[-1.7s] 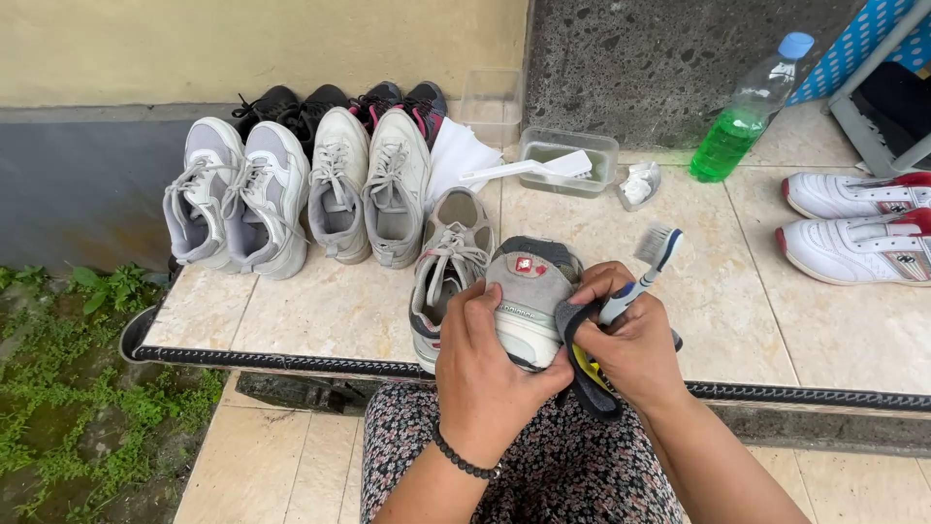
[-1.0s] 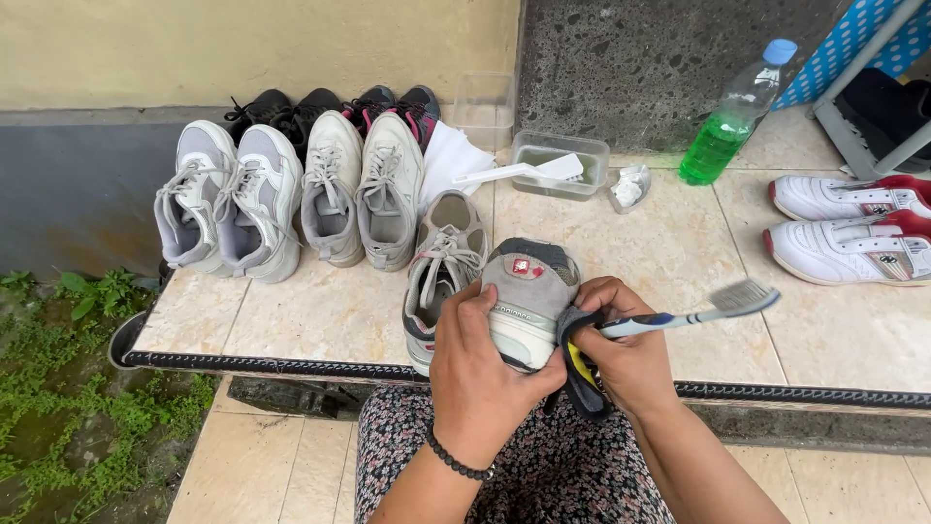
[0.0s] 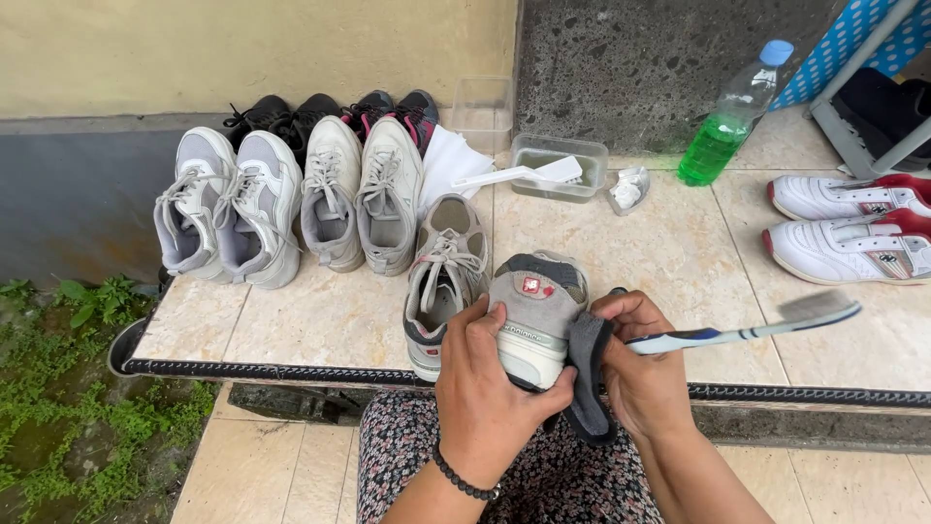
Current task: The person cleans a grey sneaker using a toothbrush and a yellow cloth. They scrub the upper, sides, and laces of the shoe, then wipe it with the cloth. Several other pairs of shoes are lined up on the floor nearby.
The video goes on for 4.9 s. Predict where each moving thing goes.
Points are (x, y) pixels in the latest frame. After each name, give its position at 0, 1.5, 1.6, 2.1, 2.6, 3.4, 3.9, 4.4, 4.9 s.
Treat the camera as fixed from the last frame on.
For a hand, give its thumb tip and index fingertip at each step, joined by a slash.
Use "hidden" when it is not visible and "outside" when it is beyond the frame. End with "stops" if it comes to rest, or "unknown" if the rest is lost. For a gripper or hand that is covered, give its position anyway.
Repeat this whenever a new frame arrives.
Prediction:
grey sneaker with red heel logo: (535, 314) (502, 293) (499, 294) (497, 291) (496, 293) (509, 303) (506, 307) (510, 305) (495, 301)
blue and white toothbrush: (735, 333) (636, 253) (650, 253) (554, 327) (541, 338) (580, 317) (584, 314) (575, 325) (564, 333)
grey and yellow cloth: (589, 374) (621, 332) stops
left hand: (566, 373)/(498, 315) (517, 343)/(445, 296) (518, 344)/(442, 297) (510, 335)/(435, 293) (518, 341)/(442, 297) (523, 357)/(451, 306) (524, 359)/(453, 311) (531, 357)/(460, 305) (517, 352)/(443, 303)
right hand: (588, 333)/(602, 316) (630, 285)/(638, 268) (638, 281)/(640, 266) (570, 352)/(556, 332) (559, 368)/(540, 347) (601, 348)/(577, 330) (604, 340)/(583, 328) (590, 347)/(565, 335) (579, 360)/(559, 350)

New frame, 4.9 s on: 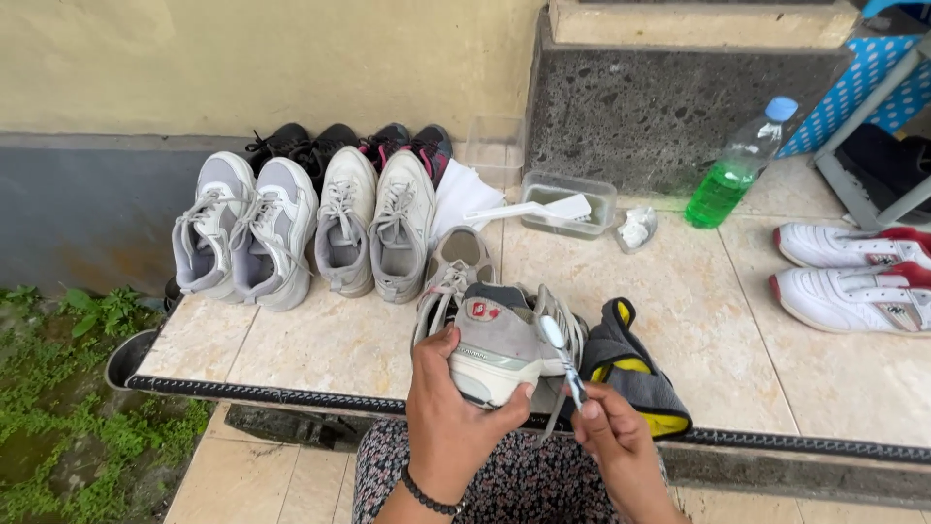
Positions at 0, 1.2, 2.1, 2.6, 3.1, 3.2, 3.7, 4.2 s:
grey sneaker with red heel logo: (505, 339) (508, 343) (516, 349) (514, 346) (512, 354) (518, 354) (530, 362) (538, 370)
blue and white toothbrush: (570, 373) (570, 374) (581, 370) (590, 374) (610, 364) (623, 357) (610, 370) (633, 347)
left hand: (525, 392)/(453, 339) (527, 393)/(457, 342) (535, 397)/(463, 347) (530, 399)/(462, 344) (534, 397)/(466, 346) (538, 397)/(475, 342) (546, 412)/(494, 347) (558, 420)/(510, 352)
right hand: (585, 402)/(565, 389) (580, 399)/(557, 388) (587, 401)/(568, 395) (602, 402)/(581, 393) (620, 393)/(602, 379) (638, 391)/(616, 372) (649, 389)/(621, 365) (673, 365)/(639, 343)

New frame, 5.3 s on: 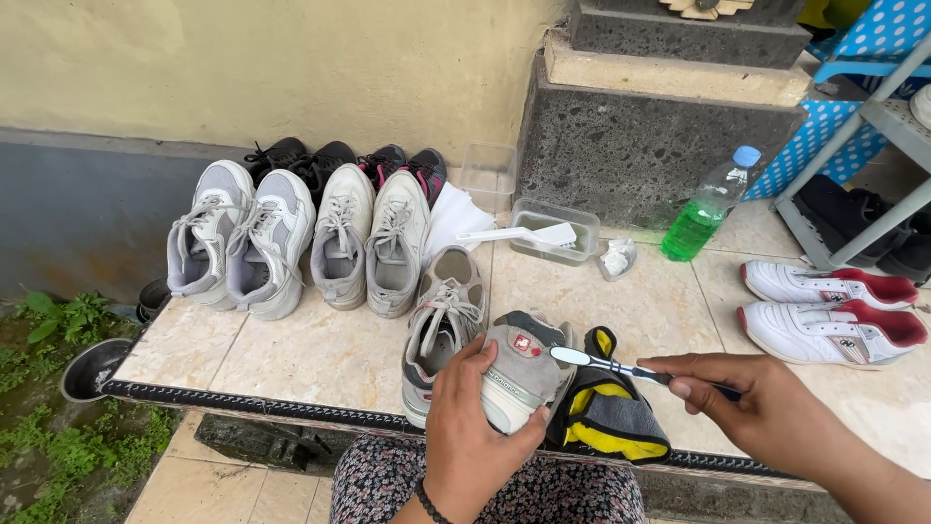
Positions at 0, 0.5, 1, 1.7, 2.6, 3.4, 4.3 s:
grey sneaker with red heel logo: (524, 367) (530, 368) (554, 380) (549, 375) (575, 396) (524, 370) (547, 377)
blue and white toothbrush: (637, 373) (630, 368) (625, 360) (650, 371) (647, 365) (605, 399) (618, 393)
left hand: (539, 411)/(494, 351) (546, 413)/(499, 351) (572, 427)/(532, 359) (561, 421)/(522, 355) (597, 459)/(569, 384) (539, 417)/(494, 357) (567, 426)/(523, 364)
right hand: (674, 385)/(641, 367) (665, 385)/(634, 365) (658, 381)/(631, 357) (690, 390)/(659, 370) (687, 382)/(656, 365) (639, 427)/(616, 403) (644, 422)/(624, 394)

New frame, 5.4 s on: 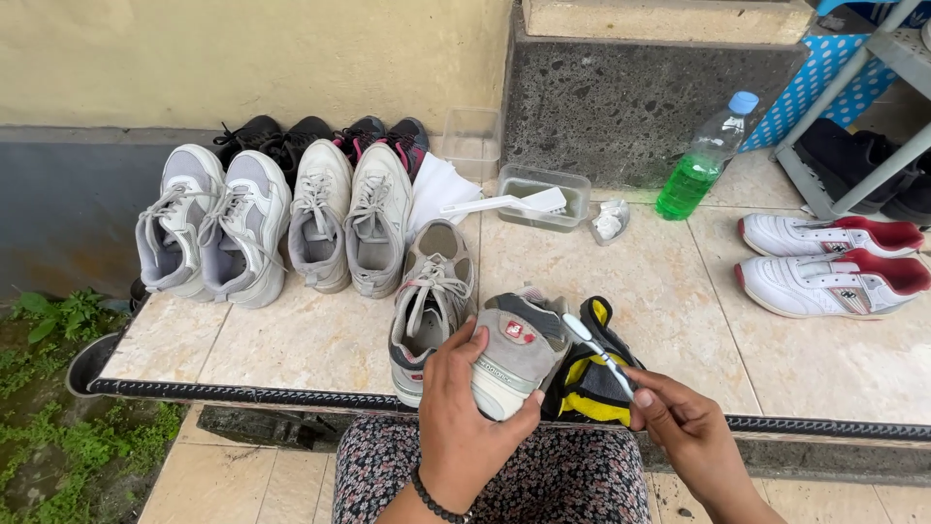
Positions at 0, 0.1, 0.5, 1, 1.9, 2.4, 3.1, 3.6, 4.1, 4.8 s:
grey sneaker with red heel logo: (516, 349) (524, 353) (537, 356) (540, 360) (544, 359) (565, 365) (586, 377) (603, 386) (608, 386) (601, 377)
blue and white toothbrush: (612, 367) (621, 364) (584, 401) (607, 396) (613, 392) (619, 400) (679, 353) (678, 334) (678, 335) (668, 399)
left hand: (535, 399)/(486, 342) (541, 402)/(494, 340) (553, 405)/(503, 346) (560, 405)/(503, 347) (567, 409)/(506, 361) (575, 425)/(529, 376) (594, 446)/(562, 402) (618, 464)/(587, 421) (626, 472)/(595, 431) (629, 462)/(591, 411)
right hand: (640, 397)/(620, 371) (646, 401)/(629, 368) (606, 429)/(590, 397) (636, 437)/(620, 391) (642, 431)/(626, 393) (686, 444)/(648, 404) (751, 391)/(701, 357) (754, 365)/(694, 328) (742, 358)/(689, 326) (774, 450)/(696, 388)

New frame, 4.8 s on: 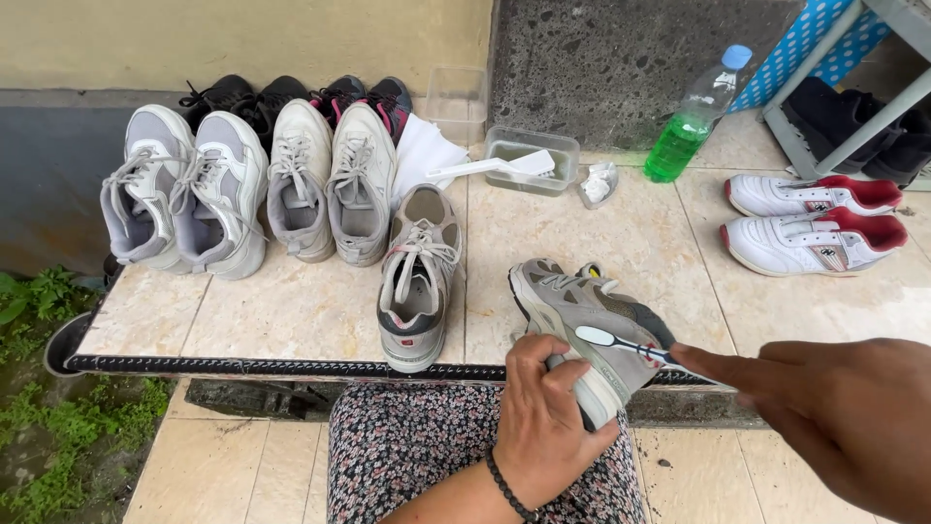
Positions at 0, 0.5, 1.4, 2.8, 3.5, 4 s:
grey sneaker with red heel logo: (588, 335) (604, 346) (604, 343) stops
left hand: (614, 415)/(578, 367) (636, 431)/(612, 389) (633, 423)/(609, 387) (620, 412)/(588, 379) (623, 413)/(590, 376) (627, 419)/(595, 382)
right hand: (753, 397)/(680, 342) (713, 386)/(651, 338) (722, 387)/(665, 341) (736, 421)/(675, 361) (716, 419)/(661, 352) (723, 394)/(667, 339)

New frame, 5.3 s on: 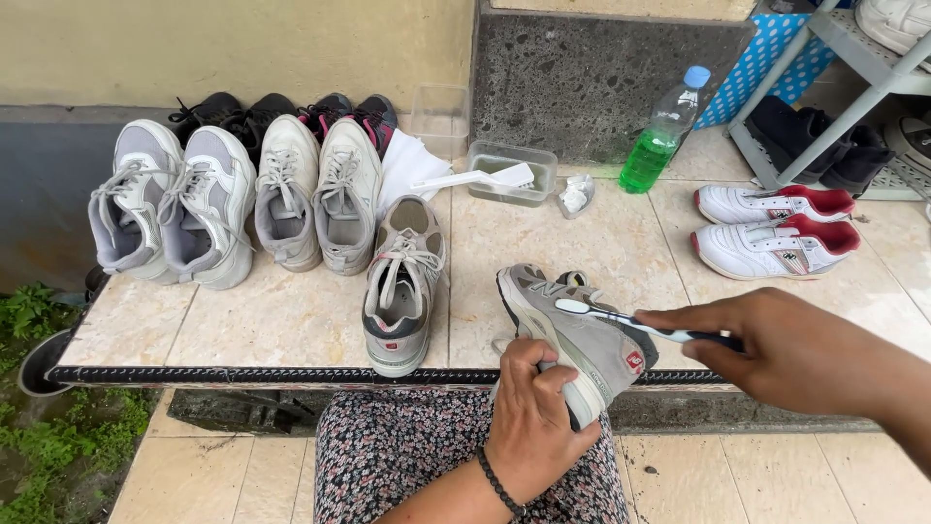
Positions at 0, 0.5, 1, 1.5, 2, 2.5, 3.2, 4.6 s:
grey sneaker with red heel logo: (575, 336) (573, 342) (577, 343) (571, 338) (557, 333) (548, 325) (505, 292) (527, 294)
blue and white toothbrush: (642, 325) (615, 321) (622, 320) (643, 313) (672, 321) (668, 316) (608, 312) (583, 328)
left hand: (597, 417)/(564, 375) (585, 418)/(556, 377) (596, 419)/(569, 383) (585, 413)/(554, 372) (569, 404)/(534, 361) (556, 392)/(517, 348) (514, 337)/(459, 302) (545, 337)/(489, 298)
right hand: (691, 346)/(633, 323) (660, 343)/(604, 319) (663, 337)/(611, 317) (688, 332)/(636, 312) (721, 345)/(661, 311) (716, 345)/(663, 311) (633, 348)/(611, 307) (605, 370)/(594, 325)

